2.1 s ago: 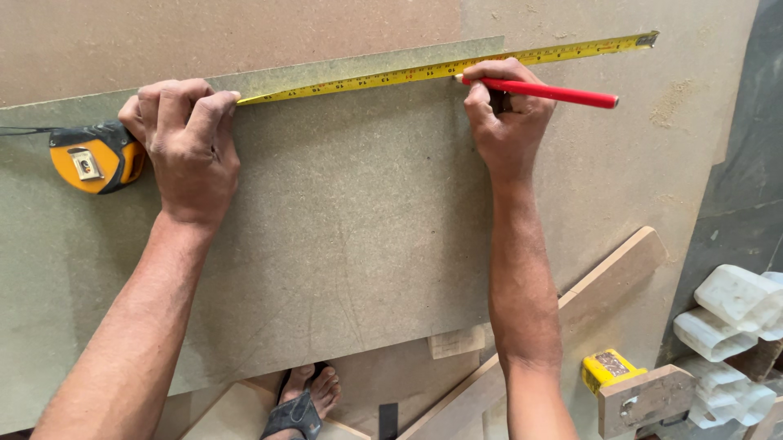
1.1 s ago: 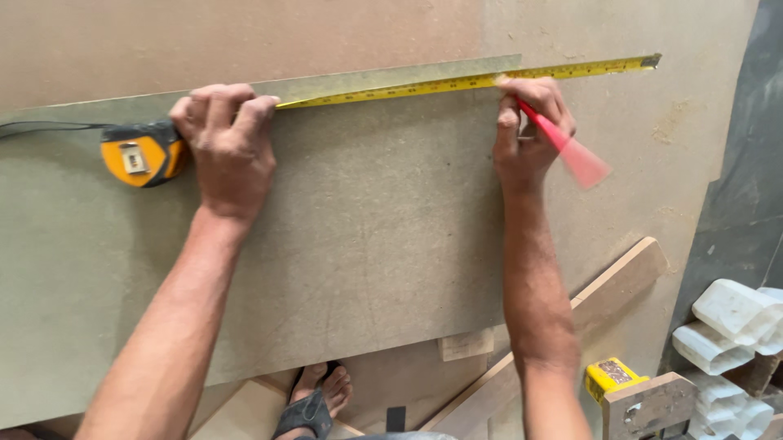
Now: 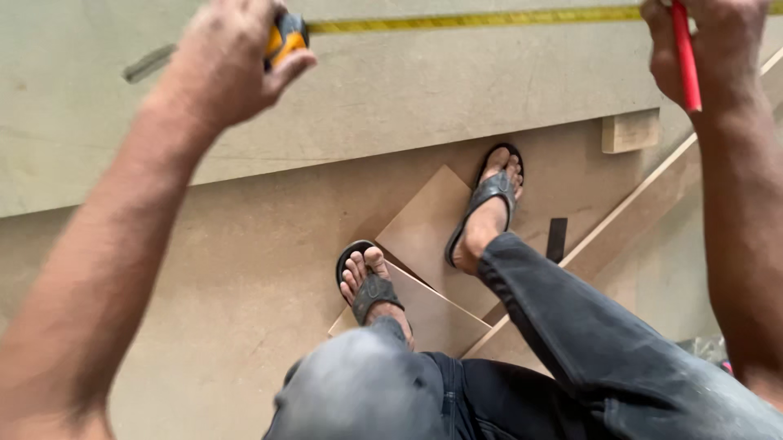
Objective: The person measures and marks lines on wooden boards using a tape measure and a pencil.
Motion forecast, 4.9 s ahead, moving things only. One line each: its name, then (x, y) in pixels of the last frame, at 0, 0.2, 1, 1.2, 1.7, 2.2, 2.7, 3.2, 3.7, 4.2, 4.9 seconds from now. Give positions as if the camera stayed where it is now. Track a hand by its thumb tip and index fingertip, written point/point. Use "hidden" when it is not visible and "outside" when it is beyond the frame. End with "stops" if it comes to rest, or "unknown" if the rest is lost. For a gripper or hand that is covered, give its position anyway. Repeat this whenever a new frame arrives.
orange and black tape measure with yellow blade: (286, 40) (257, 106) (193, 150) (197, 150) (181, 165) (183, 171) (189, 170) (189, 172) (190, 173) (187, 175) (186, 178)
red pencil: (685, 51) (645, 118) (522, 149) (543, 140) (491, 148) (410, 157) (404, 153) stops
left hand: (301, 62)/(271, 21) (276, 118)/(252, 86) (273, 143)/(269, 120) (277, 143)/(267, 126) (277, 144)/(269, 134) (273, 144)/(267, 140) stops
right hand: (664, 32)/(657, 40) (633, 82)/(622, 91) (514, 128)/(509, 130) (540, 127)/(534, 128) (483, 129)/(480, 129) (390, 131)/(394, 128) (390, 129)/(386, 126) (394, 128)/(387, 126) (394, 125)/(388, 126) (390, 128)/(385, 125) (386, 125)/(383, 122)

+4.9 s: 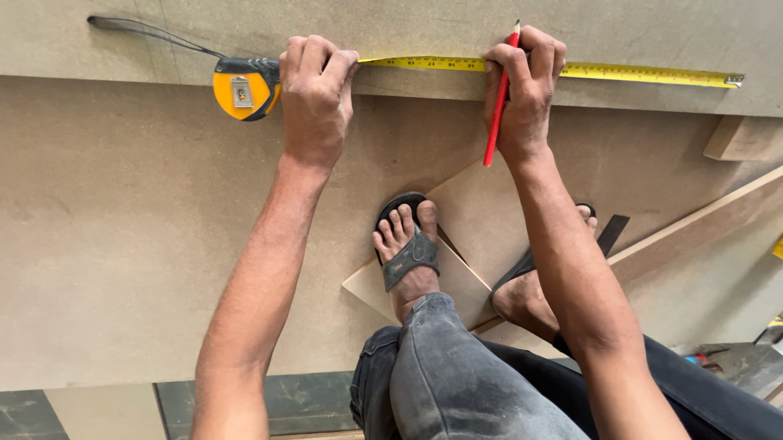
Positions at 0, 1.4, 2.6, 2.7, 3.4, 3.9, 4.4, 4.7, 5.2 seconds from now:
orange and black tape measure with yellow blade: (246, 89) (246, 89) (247, 86) (250, 85) (244, 77) (249, 76) stops
red pencil: (502, 95) (603, 89) (584, 96) (588, 95) (581, 102) stops
left hand: (357, 63)/(353, 58) (353, 64)/(351, 56) (352, 63)/(351, 54) (352, 63)/(351, 53) (337, 63)/(339, 54) stops
right hand: (490, 59)/(492, 55) (536, 86)/(537, 78) (525, 83)/(529, 74) (531, 83)/(532, 73) (531, 86)/(532, 75) stops

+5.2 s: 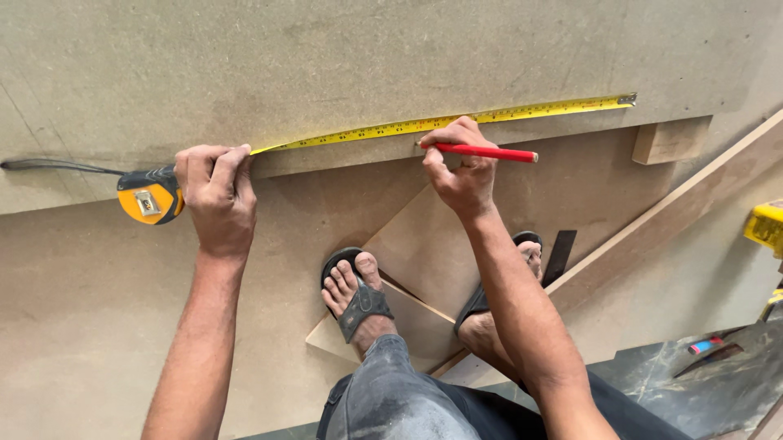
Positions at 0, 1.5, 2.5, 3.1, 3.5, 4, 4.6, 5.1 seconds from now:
orange and black tape measure with yellow blade: (152, 196) (153, 194) (144, 197) (145, 199) (148, 193) (141, 178) (138, 190) (151, 192)
red pencil: (478, 150) (502, 150) (511, 134) (467, 126) (471, 123) (587, 108) (460, 118) (457, 117)
left hand: (247, 156)/(245, 149) (244, 153)/(244, 153) (243, 152)/(239, 150) (245, 154)/(241, 148) (253, 156)/(245, 146) (250, 144)/(242, 138) (247, 145)/(238, 139) (301, 129)/(296, 123)
right hand: (434, 145)/(427, 141) (456, 143)/(449, 136) (464, 136)/(456, 131) (447, 119)/(452, 107) (458, 112)/(457, 104) (573, 91)/(568, 96) (444, 100)/(442, 97) (443, 99)/(439, 94)

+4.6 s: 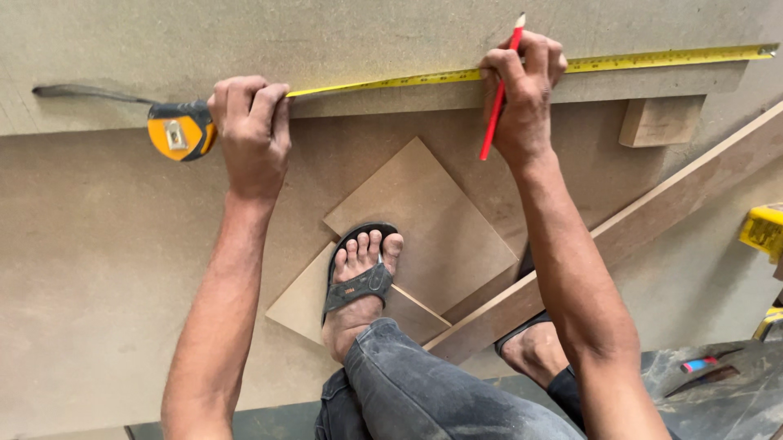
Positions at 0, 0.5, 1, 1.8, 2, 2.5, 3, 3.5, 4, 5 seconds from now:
orange and black tape measure with yellow blade: (181, 131) (193, 134) (190, 135) (214, 141) (212, 141) (209, 144) (210, 143) (217, 141) (231, 147) (254, 148)
red pencil: (502, 88) (500, 85) (498, 86) (496, 88) (496, 87) (493, 89) (494, 88) (585, 115) (633, 104) (613, 117)
left hand: (290, 97)/(284, 89) (344, 87)/(341, 78) (336, 88)/(339, 78) (365, 85)/(365, 80) (363, 84)/(363, 81) (355, 85)/(362, 80) (358, 88)/(364, 83) (357, 94)/(363, 90) (352, 98)/(363, 93) (352, 101)/(369, 95)
right hand: (487, 70)/(487, 65) (488, 67)/(486, 60) (482, 64)/(483, 60) (481, 65)/(480, 59) (480, 66)/(480, 61) (479, 66)/(478, 62) (475, 68)/(478, 63) (573, 85)/(571, 56) (573, 99)/(575, 91) (569, 104)/(570, 96)

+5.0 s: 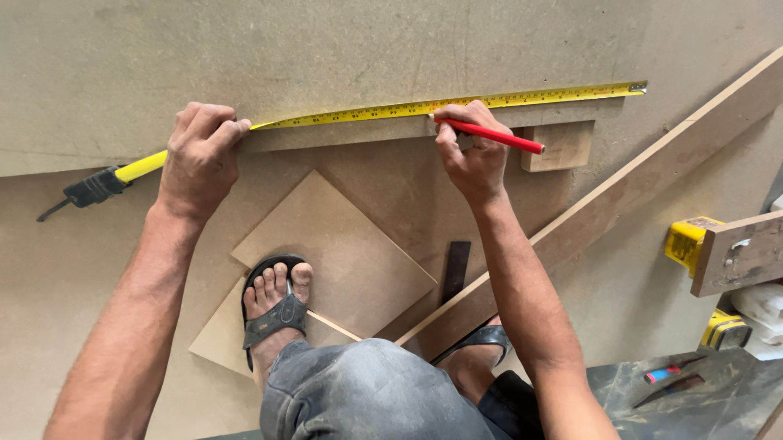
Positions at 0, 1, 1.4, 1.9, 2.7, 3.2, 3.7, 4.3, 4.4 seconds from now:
orange and black tape measure with yellow blade: (97, 187) (89, 185) (81, 183) (79, 187) (74, 186) (75, 184) (74, 182) (111, 183) (132, 180)
red pencil: (487, 133) (484, 128) (506, 125) (494, 128) (480, 127) (483, 129) (501, 125) (510, 127) (529, 121)
left hand: (233, 132)/(246, 127) (230, 131)/(242, 125) (221, 128)/(233, 124) (224, 131)/(234, 125) (219, 133)/(231, 124) (222, 130)/(232, 123) (219, 131)/(230, 122) (255, 136)/(259, 128) (276, 134)/(279, 126)
right hand: (446, 122)/(440, 115) (445, 127)/(436, 123) (463, 118)/(455, 110) (454, 121)/(446, 114) (445, 124)/(438, 118) (446, 126)/(438, 121) (457, 122)/(449, 113) (494, 103)/(494, 101) (520, 99)/(515, 95)

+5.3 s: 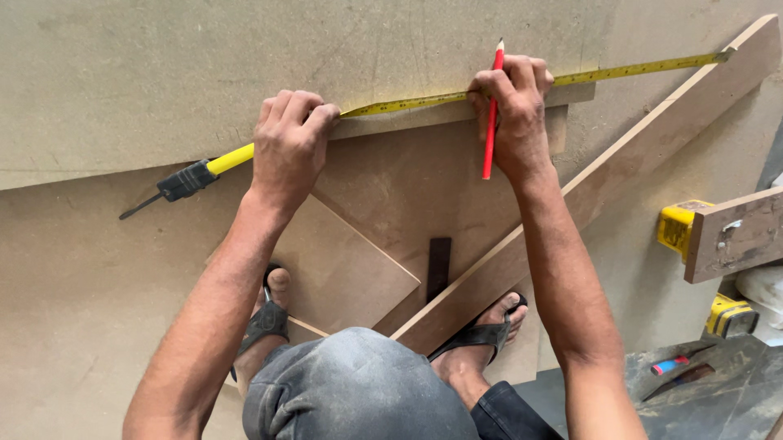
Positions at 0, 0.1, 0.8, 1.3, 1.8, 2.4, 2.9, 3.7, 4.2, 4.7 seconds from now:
orange and black tape measure with yellow blade: (187, 180) (194, 178) (203, 173) (205, 172) (205, 171) (215, 170) (236, 169) (251, 168) (247, 169) (239, 170)
red pencil: (493, 110) (499, 109) (502, 110) (501, 108) (507, 113) (623, 93) (636, 96) (621, 109) stops
left hand: (329, 119)/(333, 112) (334, 118)/(339, 111) (391, 109)/(390, 103) (389, 108)/(388, 105) (389, 107)/(390, 107) (374, 109)/(380, 109) (376, 111)/(375, 113) stops
right hand: (471, 94)/(476, 86) (477, 91)/(482, 84) (479, 90)/(486, 84) (481, 87)/(486, 82) (489, 88)/(493, 82) (561, 97)/(563, 86) (579, 94)/(577, 85) (575, 100)/(570, 91) (575, 101)/(569, 92) (571, 101)/(564, 96)

